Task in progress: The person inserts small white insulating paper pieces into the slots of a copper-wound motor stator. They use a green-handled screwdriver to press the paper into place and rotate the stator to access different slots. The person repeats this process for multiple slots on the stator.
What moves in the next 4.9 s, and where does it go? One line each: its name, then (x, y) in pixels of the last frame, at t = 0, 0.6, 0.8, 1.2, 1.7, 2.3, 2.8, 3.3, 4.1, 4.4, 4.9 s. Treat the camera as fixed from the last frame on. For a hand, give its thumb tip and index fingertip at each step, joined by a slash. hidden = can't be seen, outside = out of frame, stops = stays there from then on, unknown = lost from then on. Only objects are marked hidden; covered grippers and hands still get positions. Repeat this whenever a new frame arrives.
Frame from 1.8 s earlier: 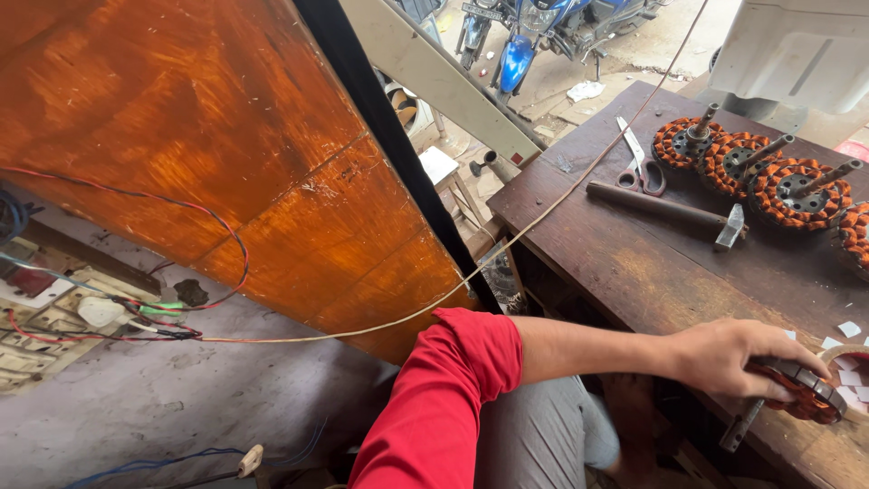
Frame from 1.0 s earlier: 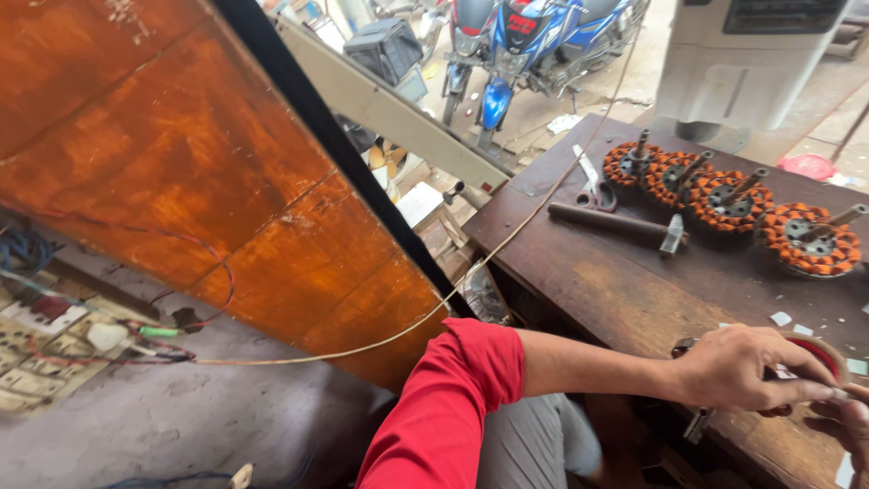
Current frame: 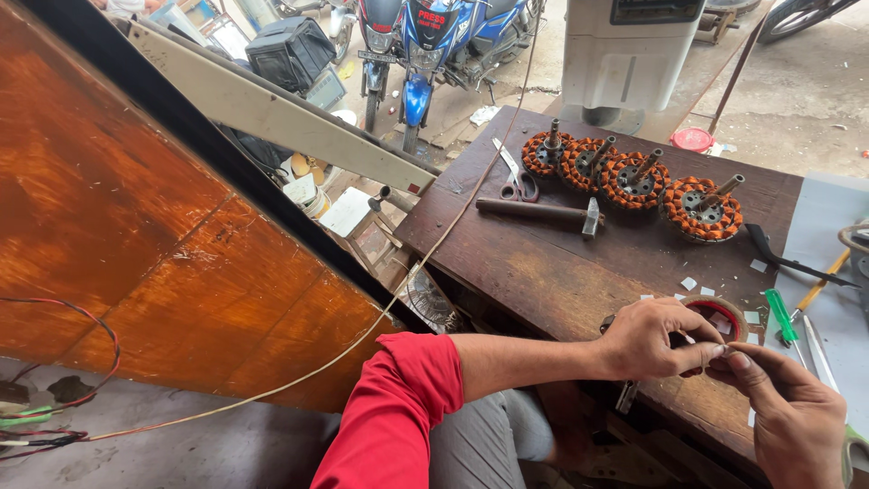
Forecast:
copper-wound motor stator: (663, 340) (661, 338) (678, 333) (680, 344) (681, 345) (679, 349) (667, 348) (661, 344) stops
small white insulating paper piece: (726, 349) (722, 345) (728, 337) (726, 344) (725, 346) (725, 344) (724, 354) (694, 366) (672, 351) stops
left hand: (719, 356)/(715, 347) (715, 349)/(713, 341) (718, 343)/(720, 332) (721, 347)/(723, 338) (718, 351)/(721, 345) (715, 348)/(722, 341) (705, 365)/(718, 333) (657, 357)/(673, 330) (661, 354)/(673, 333) stops
right hand: (739, 359)/(733, 345) (733, 359)/(729, 347) (744, 356)/(734, 344) (738, 362)/(728, 346) (736, 362)/(726, 347) (730, 360)/(727, 340) (732, 367)/(737, 347) (696, 376)/(705, 370) (680, 368)/(681, 353) stops

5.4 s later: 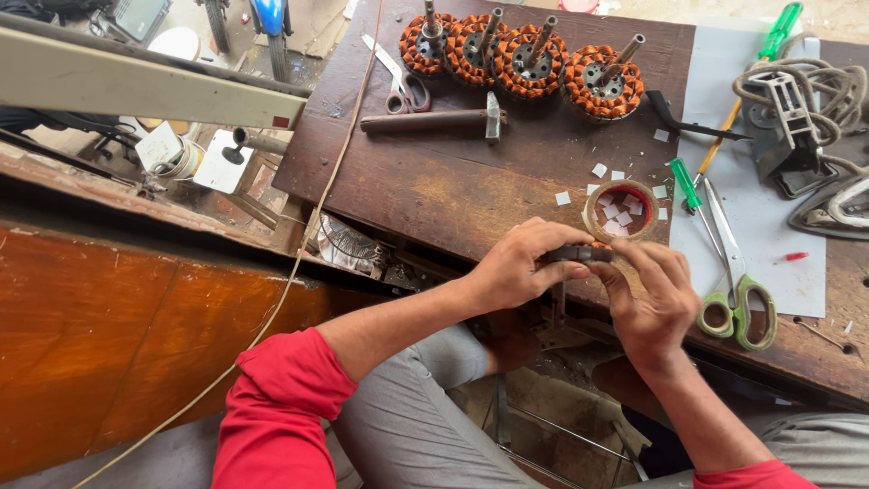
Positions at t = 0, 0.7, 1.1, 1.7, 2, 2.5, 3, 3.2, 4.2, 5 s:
copper-wound motor stator: (572, 255) (564, 270) (560, 271) (564, 267) (565, 269) (564, 267) (563, 266) (565, 265) (561, 246) (552, 243)
green-handled screwdriver: (697, 206) (697, 206) (697, 206) (697, 206) (697, 206) (697, 206) (697, 206) (697, 206) (700, 206) (615, 275)
left hand: (582, 277)/(588, 243) (573, 303)/(573, 267) (566, 304)/(574, 275) (577, 300)/(575, 271) (576, 298)/(573, 265) (581, 307)/(570, 271) (580, 307)/(566, 273) (579, 305)/(565, 265) (576, 259)/(573, 226) (569, 258)/(572, 230)
right hand: (594, 264)/(613, 243) (586, 292)/(594, 260) (587, 289)/(593, 254) (591, 288)/(592, 259) (591, 285)/(591, 248) (590, 287)/(585, 249) (585, 286)/(580, 253) (583, 287)/(578, 250) (652, 225)/(662, 210) (578, 252)/(604, 251)

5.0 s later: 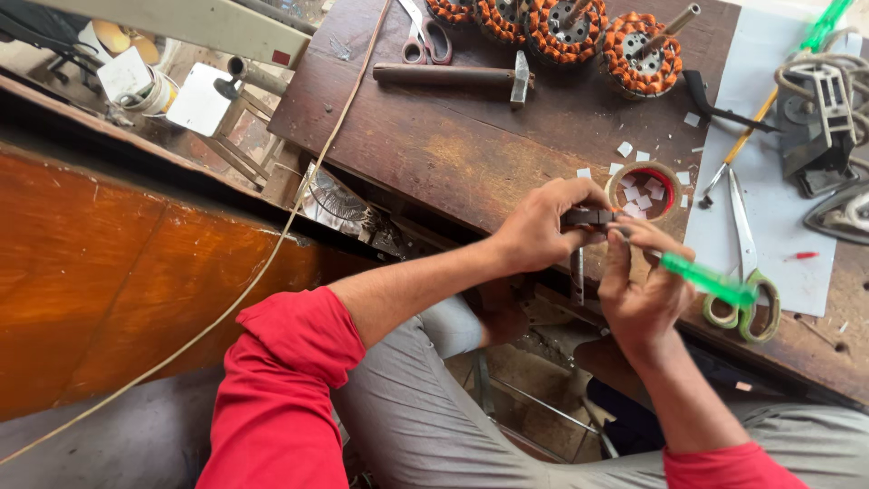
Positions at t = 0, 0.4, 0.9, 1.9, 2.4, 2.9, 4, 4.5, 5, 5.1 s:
copper-wound motor stator: (581, 220) (591, 222) (587, 221) (588, 227) (589, 225) (607, 224) stops
green-handled screwdriver: (665, 259) (722, 225) (755, 158) (729, 184) (717, 197) stops
small white insulating paper piece: hidden hidden hidden hidden (668, 183) (654, 220) (658, 213) (670, 225) (624, 236) (624, 236)
left hand: (598, 238)/(605, 208) (600, 238)/(614, 207) (588, 241)/(602, 209) (589, 245)/(604, 217) (594, 240)/(612, 205) (648, 229)/(652, 217) (653, 226)/(657, 214) (627, 245)/(639, 196) (601, 241)/(615, 207) (602, 243)/(616, 207)
right hand: (614, 232)/(644, 233) (646, 224)/(673, 219) (719, 213)/(723, 207) (639, 198)/(644, 184) (671, 187)/(675, 173) (670, 231)/(658, 218) (660, 229)/(658, 207) (669, 236)/(678, 217) (634, 246)/(636, 237) (633, 247)/(637, 238)

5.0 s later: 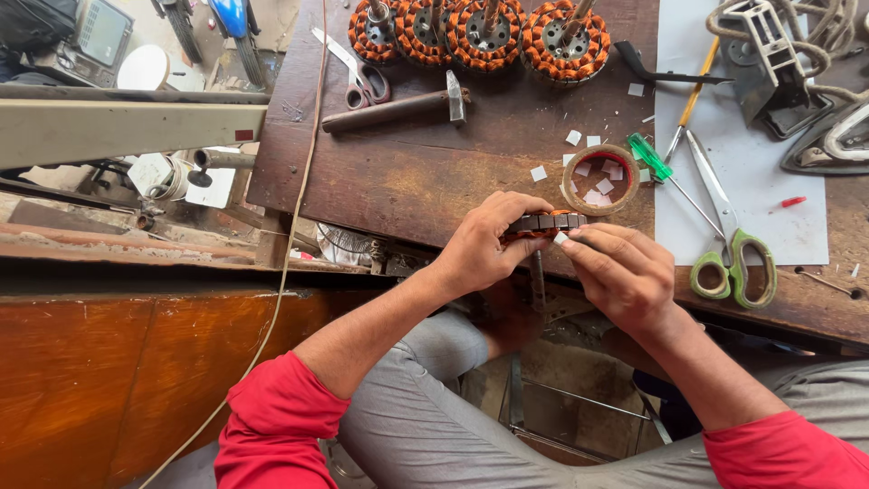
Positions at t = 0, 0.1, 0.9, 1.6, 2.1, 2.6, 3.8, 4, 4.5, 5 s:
copper-wound motor stator: (546, 224) (546, 224) (548, 227) (541, 253) (536, 253) (538, 250) (554, 244) (572, 252) (612, 241) (605, 250)
green-handled screwdriver: (668, 175) (668, 175) (668, 175) (668, 175) (668, 175) (668, 175) (686, 129) (809, 217) (853, 359) (811, 373)
left hand: (544, 245)/(548, 210) (544, 247)/(548, 210) (549, 242)/(554, 215) (543, 282)/(547, 241) (547, 285)/(535, 250) (543, 285)/(548, 252) (582, 266)/(556, 235) (592, 287)/(570, 245) (616, 281)/(607, 243) (615, 284)/(604, 243)
right hand: (574, 245)/(568, 238) (573, 245)/(568, 239) (571, 247)/(565, 234) (557, 266)/(569, 225) (555, 271)/(560, 237) (558, 268)/(564, 229) (677, 184)/(677, 183) (713, 238)/(739, 225) (692, 305)/(753, 296) (664, 293)/(694, 294)

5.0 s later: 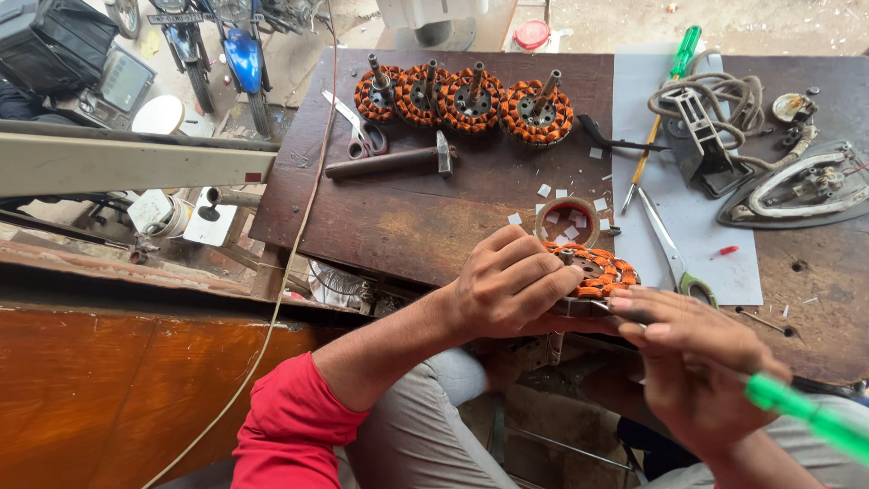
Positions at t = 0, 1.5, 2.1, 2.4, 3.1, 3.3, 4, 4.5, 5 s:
copper-wound motor stator: (581, 280) (578, 275) (570, 268) (565, 264) (565, 270) (552, 265) (517, 264) stops
green-handled screwdriver: (754, 386) (763, 340) (685, 387) (766, 349) (676, 400) (718, 296) (638, 285) (633, 290) (628, 279)
left hand: (592, 312)/(580, 273) (589, 305)/(570, 267) (579, 300)/(563, 257) (578, 300)/(554, 258) (576, 308)/(551, 263) (570, 293)/(541, 255) (521, 291)/(511, 263) (515, 283)/(510, 256) (526, 281)/(521, 245)
right hand: (633, 319)/(657, 319) (637, 311)/(663, 299) (606, 314)/(612, 317) (640, 316)/(681, 308) (606, 318)/(616, 321) (610, 277)/(629, 271) (567, 284)/(582, 274) (562, 287)/(579, 280) (561, 278)/(582, 267)

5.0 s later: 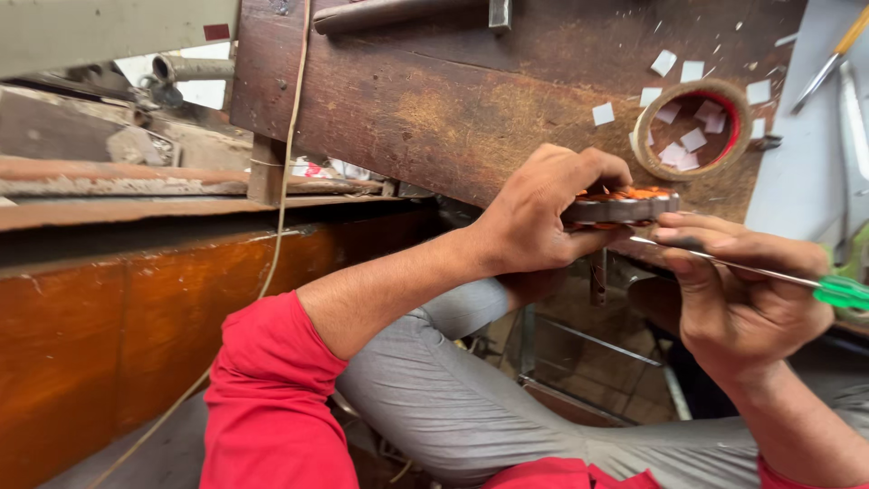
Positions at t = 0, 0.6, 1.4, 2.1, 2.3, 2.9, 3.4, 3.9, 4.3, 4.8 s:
copper-wound motor stator: (615, 205) (622, 208) (606, 207) (595, 203) (593, 203) (577, 176) (570, 170) (573, 172) (569, 178) (574, 173)
green-handled screwdriver: (815, 285) (674, 337) (843, 265) (788, 235) (774, 250) outside (785, 148) stops
left hand: (615, 234)/(622, 186) (621, 233)/(631, 191) (606, 228)/(615, 188) (606, 225)/(617, 184) (603, 223)/(617, 187) (584, 168)/(585, 127) (554, 124)/(556, 139) (560, 114)/(555, 143) (540, 158)/(549, 97) (543, 152)/(530, 116)
right hand: (680, 250)/(723, 239) (627, 251)/(633, 256) (705, 237)/(744, 231) (660, 219)/(688, 215) (647, 221)/(667, 225) (786, 199)/(800, 181) (799, 213)/(842, 195) (739, 226)/(766, 213) (818, 192)/(855, 181) (797, 180)/(810, 185)

